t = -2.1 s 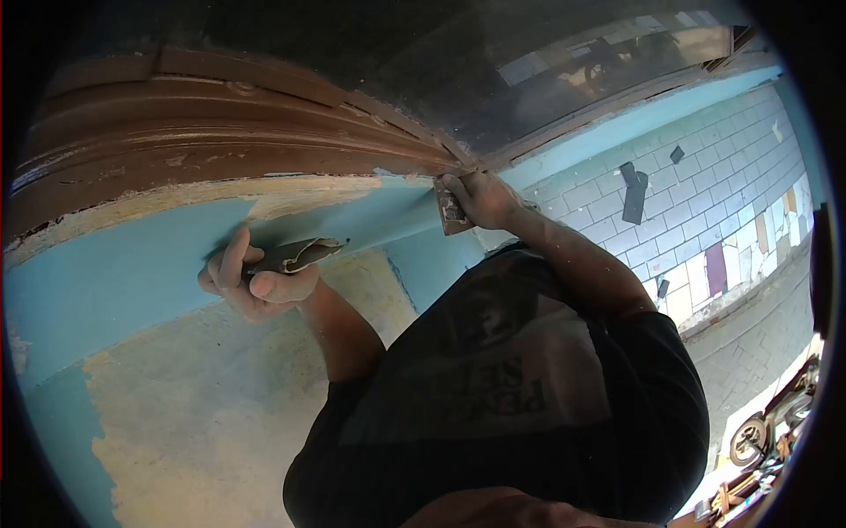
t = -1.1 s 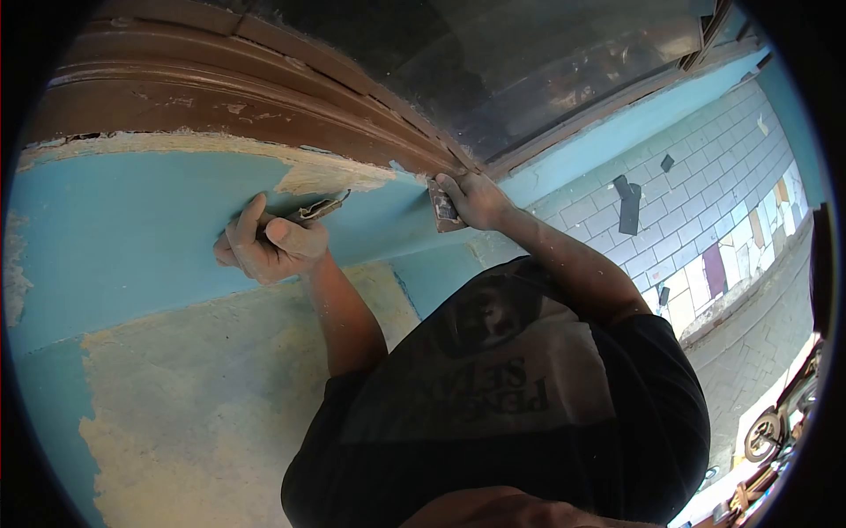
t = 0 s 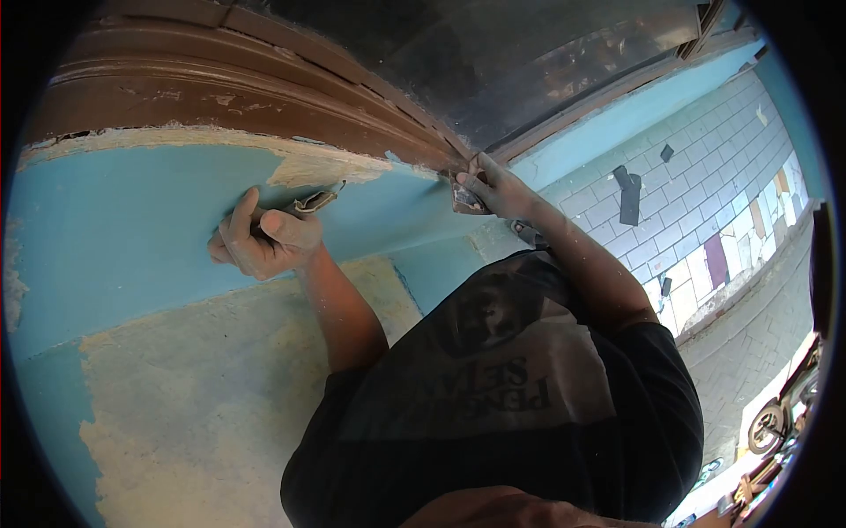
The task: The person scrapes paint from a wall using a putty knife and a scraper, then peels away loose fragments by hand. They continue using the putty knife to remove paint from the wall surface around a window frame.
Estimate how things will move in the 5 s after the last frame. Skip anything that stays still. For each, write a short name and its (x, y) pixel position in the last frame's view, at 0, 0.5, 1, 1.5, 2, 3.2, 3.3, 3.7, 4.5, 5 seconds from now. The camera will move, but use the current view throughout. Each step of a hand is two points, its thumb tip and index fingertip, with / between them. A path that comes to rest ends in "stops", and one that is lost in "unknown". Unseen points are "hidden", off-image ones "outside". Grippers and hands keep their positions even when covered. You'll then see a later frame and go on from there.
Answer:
putty knife with green-black handle: (467, 198) (477, 193) (474, 188) (473, 201) (469, 204) (456, 210) (458, 208) (452, 210) (462, 207) (466, 209)
left hand: (269, 219)/(252, 188) (267, 213)/(251, 188) (263, 205)/(251, 189) stops
right hand: (460, 177)/(473, 182) (468, 211)/(468, 191) (458, 179)/(461, 182) (454, 186)/(459, 194) (451, 185)/(454, 198) (438, 187)/(443, 197) (439, 188)/(445, 197) (432, 189)/(439, 198) (439, 191)/(447, 195) (445, 191)/(454, 196)

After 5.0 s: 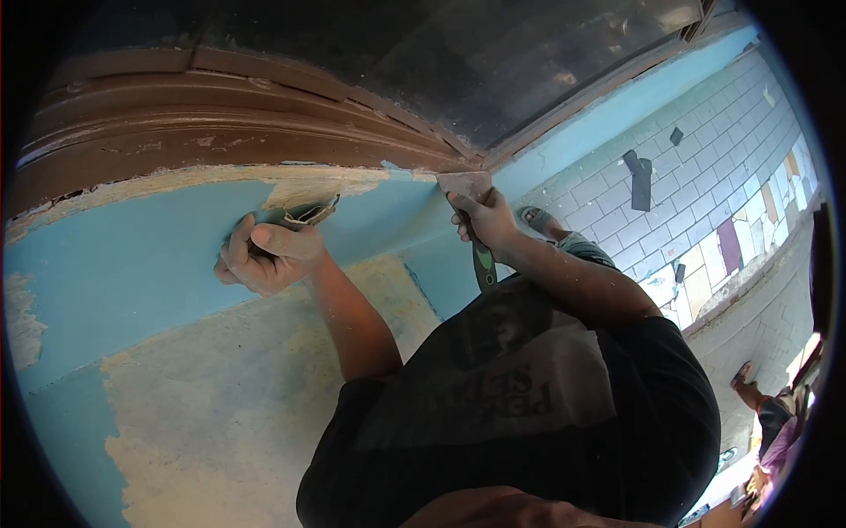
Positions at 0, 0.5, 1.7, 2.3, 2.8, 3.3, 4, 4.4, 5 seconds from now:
putty knife with green-black handle: (469, 209) (466, 209) (466, 202) (447, 216) (476, 196) (467, 203) (448, 203) (449, 201) (439, 202)
right hand: (447, 192)/(457, 196) (445, 192)/(456, 197) (448, 193)/(454, 199) (426, 196)/(433, 205) (465, 182)/(461, 182) (457, 225)/(463, 177) (446, 248)/(426, 171) (453, 246)/(427, 169) (446, 250)/(415, 168)

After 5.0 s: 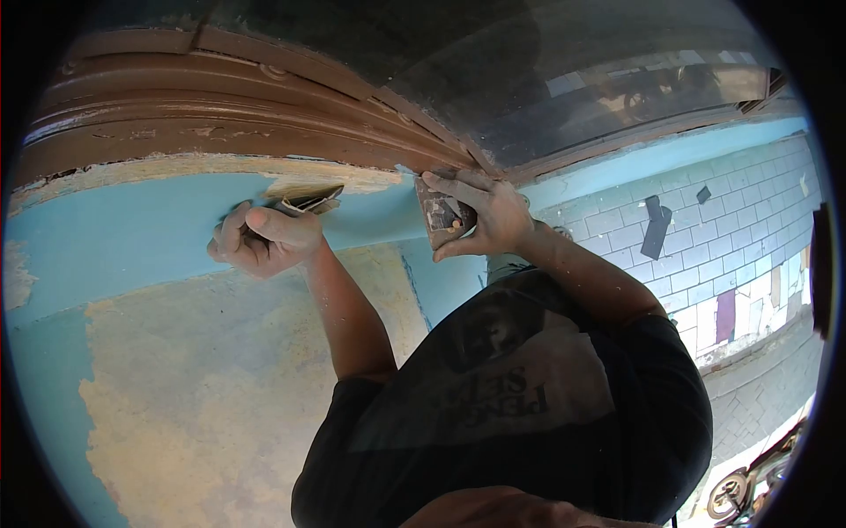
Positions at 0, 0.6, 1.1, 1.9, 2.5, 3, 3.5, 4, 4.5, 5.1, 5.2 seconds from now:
folded sandpaper: (304, 205) (302, 202) (305, 201) (302, 200) (302, 200) (299, 202) (301, 200) (303, 204) (302, 203) (290, 209) (286, 210)

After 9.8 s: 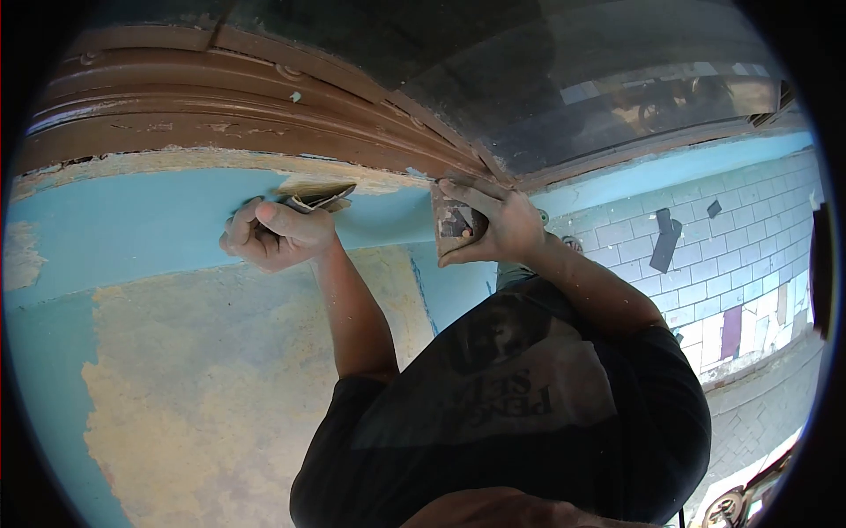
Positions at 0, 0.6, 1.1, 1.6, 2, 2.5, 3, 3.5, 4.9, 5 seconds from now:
putty knife with green-black handle: (459, 222) (460, 219) (477, 224) (472, 225) (471, 227) (469, 225) (468, 229) (496, 227) (504, 224) (504, 225)
right hand: (448, 267)/(445, 183) (450, 263)/(446, 180) (466, 263)/(465, 190) (462, 263)/(463, 193) (461, 265)/(463, 191) (458, 265)/(459, 193) (461, 270)/(459, 197) (489, 262)/(490, 197) (496, 254)/(499, 199) (497, 255)/(499, 202)

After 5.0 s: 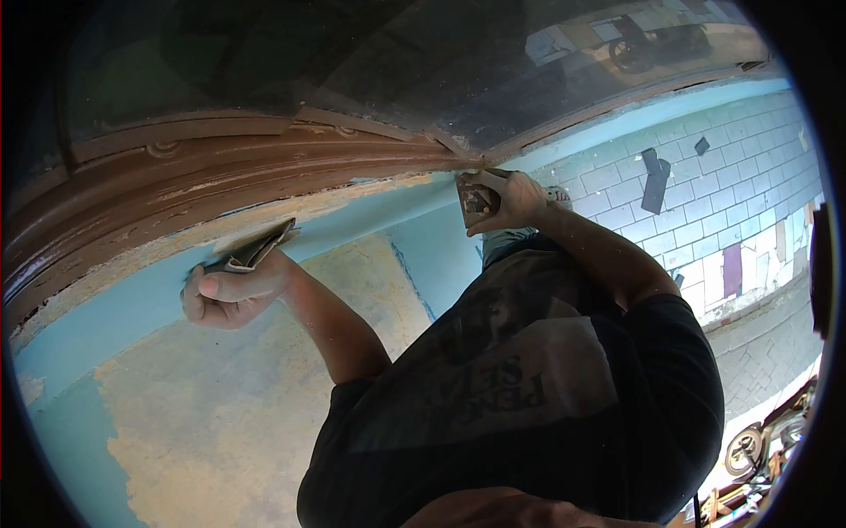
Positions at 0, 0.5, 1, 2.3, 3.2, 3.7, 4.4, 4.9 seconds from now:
right hand: (476, 235)/(470, 176) (476, 232)/(468, 174) (472, 232)/(466, 174) (466, 225)/(468, 177) (456, 222)/(463, 179) (454, 211)/(464, 186) (458, 234)/(461, 177) (456, 235)/(461, 179)

